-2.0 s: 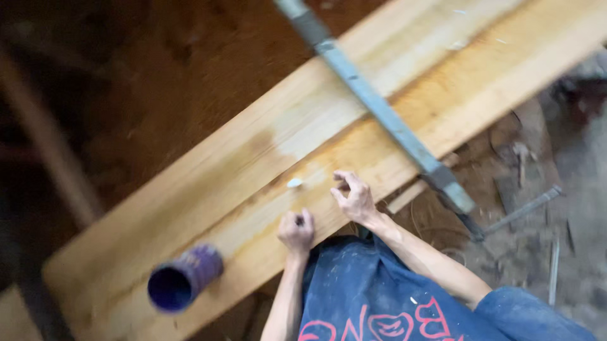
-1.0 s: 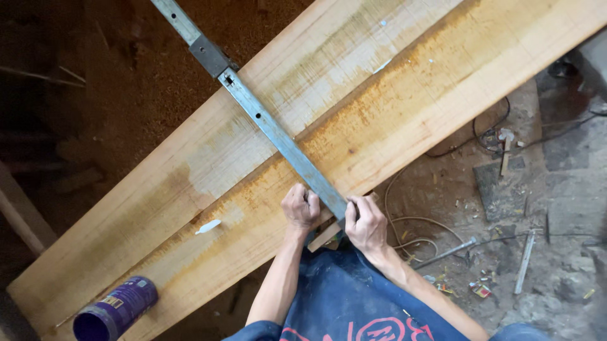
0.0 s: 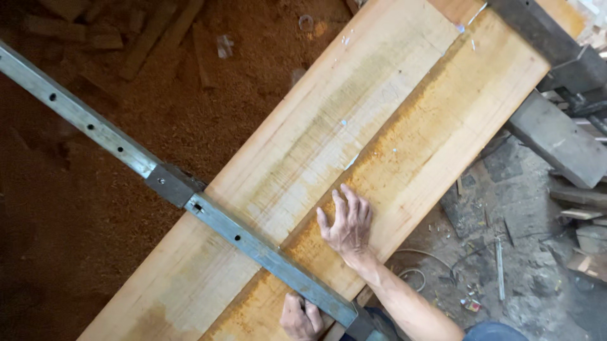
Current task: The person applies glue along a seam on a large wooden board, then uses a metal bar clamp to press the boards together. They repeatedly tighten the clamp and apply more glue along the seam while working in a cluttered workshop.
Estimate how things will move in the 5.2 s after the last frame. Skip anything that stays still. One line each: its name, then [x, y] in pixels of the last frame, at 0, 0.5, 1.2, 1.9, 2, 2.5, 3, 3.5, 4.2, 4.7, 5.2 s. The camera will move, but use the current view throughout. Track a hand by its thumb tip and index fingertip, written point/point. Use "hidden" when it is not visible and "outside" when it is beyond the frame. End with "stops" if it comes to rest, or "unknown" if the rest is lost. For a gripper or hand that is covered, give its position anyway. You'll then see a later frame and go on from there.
left hand: [306, 299]/[305, 299] [311, 290]/[302, 283] outside outside outside outside outside outside outside outside outside
right hand: [319, 209]/[336, 190] [324, 206]/[338, 197] outside outside outside outside outside outside outside outside outside

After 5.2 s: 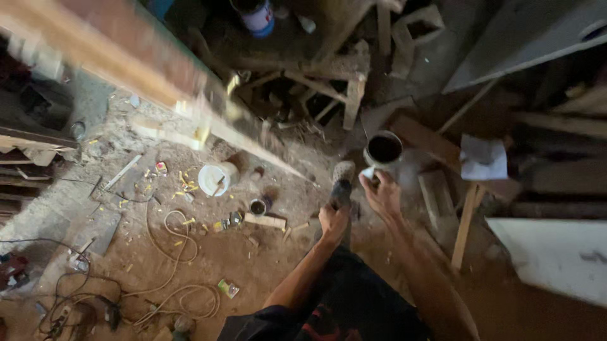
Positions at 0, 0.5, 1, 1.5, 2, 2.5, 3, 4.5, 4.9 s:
small white glue bottle: [369, 174] [329, 91] [293, 18] hidden hidden hidden hidden hidden hidden
left hand: [343, 204]/[342, 208] [320, 116]/[324, 130] [331, 147]/[335, 151] [326, 218]/[329, 216] [243, 282]/[252, 275] outside/[200, 334] [103, 334]/[116, 324] outside outside
right hand: [363, 176]/[372, 176] [318, 56]/[323, 51] [332, 113]/[338, 106] [329, 223]/[335, 216] [258, 257]/[264, 248] [188, 311]/[191, 303] [84, 302]/[90, 296] outside outside

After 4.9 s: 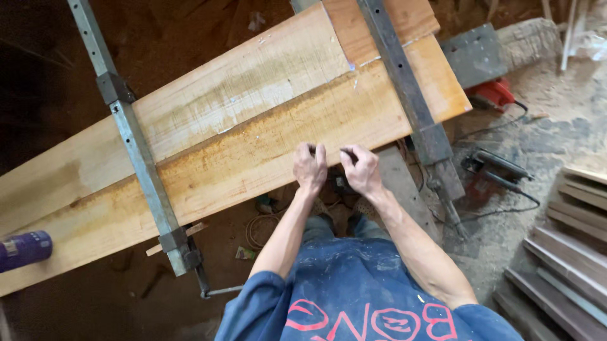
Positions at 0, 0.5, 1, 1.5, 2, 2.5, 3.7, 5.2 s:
left hand: [320, 146]/[315, 150] [319, 133]/[313, 140] [317, 131]/[312, 136] [320, 132]/[305, 121] [319, 133]/[304, 120] [318, 133]/[303, 120] [319, 131]/[304, 120] [285, 136]/[260, 114]
right hand: [343, 154]/[344, 149] [337, 132]/[341, 133] [337, 133]/[340, 136] [340, 136]/[344, 137] [337, 135]/[341, 136] [337, 133]/[340, 135] [346, 137]/[349, 137] [336, 134]/[340, 134]

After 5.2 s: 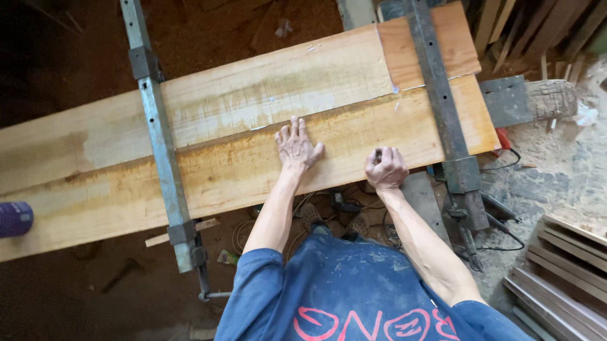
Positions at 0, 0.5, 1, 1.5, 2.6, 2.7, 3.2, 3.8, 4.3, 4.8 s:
left hand: [321, 144]/[299, 118] [321, 146]/[300, 122] [343, 175]/[323, 155] [362, 232]/[357, 220] [215, 275]/[211, 272] [218, 274]/[217, 272] [217, 274]/[218, 275] [216, 274]/[217, 271] [212, 274]/[218, 272] [210, 266]/[220, 269]
right hand: [376, 151]/[380, 152] [376, 150]/[379, 152] [375, 148]/[379, 151] [378, 153]/[381, 152] [233, 296]/[241, 297] [232, 300]/[239, 298] [220, 310]/[227, 296] [209, 323]/[209, 312] [191, 328]/[187, 318] [184, 329]/[177, 322]

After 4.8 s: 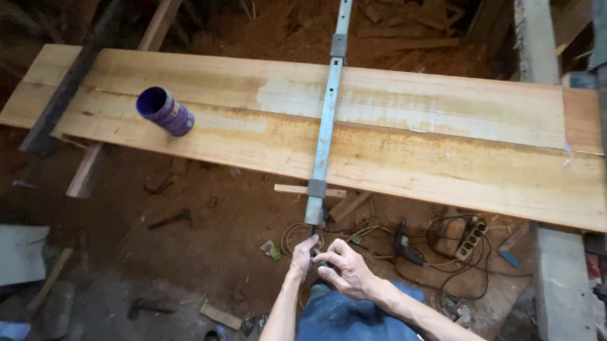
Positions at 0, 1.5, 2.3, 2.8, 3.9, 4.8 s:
light blue metal bar clamp with screw handle: [330, 102] [329, 118] [331, 124] stops
left hand: [315, 237]/[319, 245] [287, 257]/[298, 254] [258, 254]/[274, 250] [269, 241]/[278, 241] [298, 234]/[299, 235] [330, 246]/[341, 248]
right hand: [322, 271]/[317, 261] [270, 251]/[274, 257] [244, 232]/[248, 232] [317, 266]/[318, 259] [331, 270]/[342, 272] [267, 250]/[269, 249]

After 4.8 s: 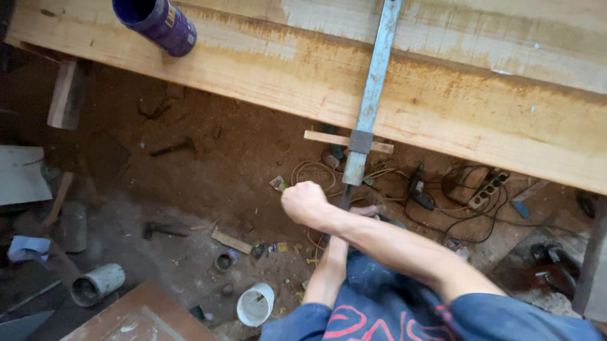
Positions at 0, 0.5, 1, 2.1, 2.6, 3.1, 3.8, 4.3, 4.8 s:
light blue metal bar clamp with screw handle: [379, 57] [379, 67] [374, 81] [379, 59] [384, 47] [378, 77] [365, 105] [380, 63] [384, 41]
left hand: [359, 199]/[371, 203] [327, 210]/[348, 207] [283, 174]/[283, 172] [326, 133]/[317, 126] [324, 132]/[317, 127] [323, 132]/[319, 130] [321, 132]/[317, 129] [324, 131]/[323, 132] [322, 131]/[318, 131]
right hand: [295, 207]/[297, 206] [334, 217]/[338, 200] [373, 226]/[371, 225] [283, 226]/[284, 207] [299, 213]/[300, 209] [310, 207]/[312, 203] [347, 208]/[345, 206] [314, 224]/[313, 215] [342, 190]/[355, 183]

